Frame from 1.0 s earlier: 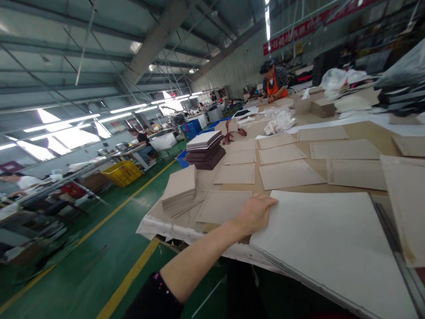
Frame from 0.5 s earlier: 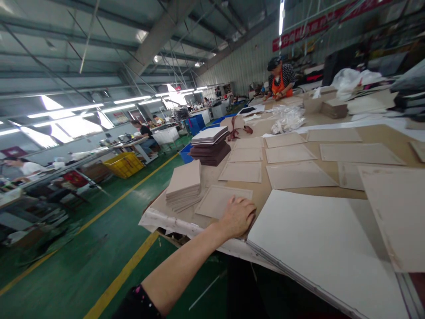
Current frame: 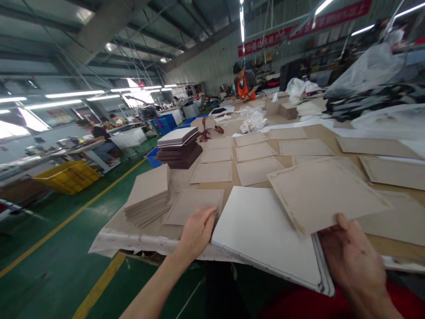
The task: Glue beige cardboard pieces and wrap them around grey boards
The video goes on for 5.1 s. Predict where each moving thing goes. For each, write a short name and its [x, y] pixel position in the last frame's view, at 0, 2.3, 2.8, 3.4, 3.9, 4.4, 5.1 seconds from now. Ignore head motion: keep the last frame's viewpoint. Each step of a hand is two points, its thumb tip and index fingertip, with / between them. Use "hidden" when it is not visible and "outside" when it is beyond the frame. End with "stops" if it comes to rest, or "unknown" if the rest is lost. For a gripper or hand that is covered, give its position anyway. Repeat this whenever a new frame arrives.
beige cardboard piece: hidden hidden hidden [259, 178] [263, 203] [263, 227] [269, 247]
left hand: [211, 215]/[217, 208] [203, 232]/[204, 229] [191, 227]/[197, 223] [214, 196]/[221, 198] [227, 195]/[220, 197] [217, 213]/[210, 208] [227, 232]/[224, 223]

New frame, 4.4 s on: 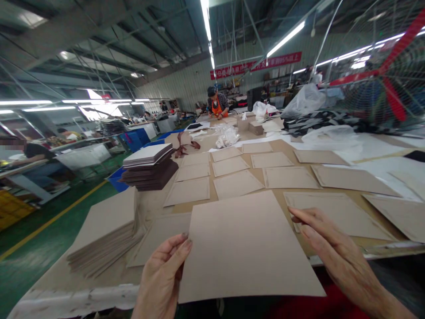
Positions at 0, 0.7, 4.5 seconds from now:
beige cardboard piece: [242, 248] [250, 269] [241, 232]
left hand: [193, 242]/[187, 237] [207, 262]/[203, 251] [209, 230]/[208, 225]
right hand: [304, 227]/[288, 211] [298, 256]/[294, 237] [267, 224]/[267, 214]

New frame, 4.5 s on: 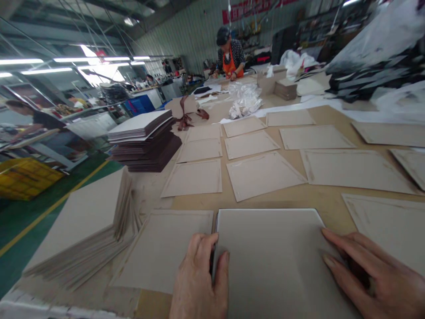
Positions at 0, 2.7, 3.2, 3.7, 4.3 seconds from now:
beige cardboard piece: [276, 268] [186, 274] [76, 232] [39, 256] [39, 256]
grey board with brown backing: [274, 264] outside [66, 249] [24, 276] [24, 276]
beige cardboard piece: [166, 251] [166, 251] [166, 251] [166, 251] [169, 265]
left hand: [221, 253]/[219, 241] outside outside/[13, 260] outside outside/[117, 318]

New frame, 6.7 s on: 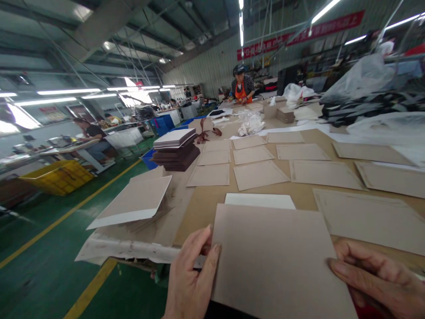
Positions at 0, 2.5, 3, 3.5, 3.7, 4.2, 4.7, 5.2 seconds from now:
beige cardboard piece: [272, 264] [257, 216] [258, 228] [258, 220] [257, 220] [265, 222] [263, 220] [269, 214]
grey board with brown backing: [260, 201] [260, 201] [260, 201] [260, 201] [260, 201] [260, 201] [260, 201] [271, 225]
left hand: [214, 246]/[214, 230] [228, 209]/[228, 203] unknown

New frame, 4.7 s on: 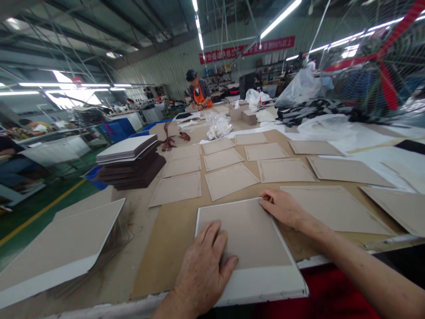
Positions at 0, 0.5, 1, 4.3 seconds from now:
grey board with brown backing: [243, 246] [246, 238] [184, 200] [232, 227]
left hand: [233, 259]/[227, 237] outside/[232, 241] [166, 239]/[172, 221] [188, 276]/[181, 240]
right hand: [262, 199]/[262, 202] [255, 189]/[261, 189] [264, 168]/[261, 173] [100, 267]/[62, 254]

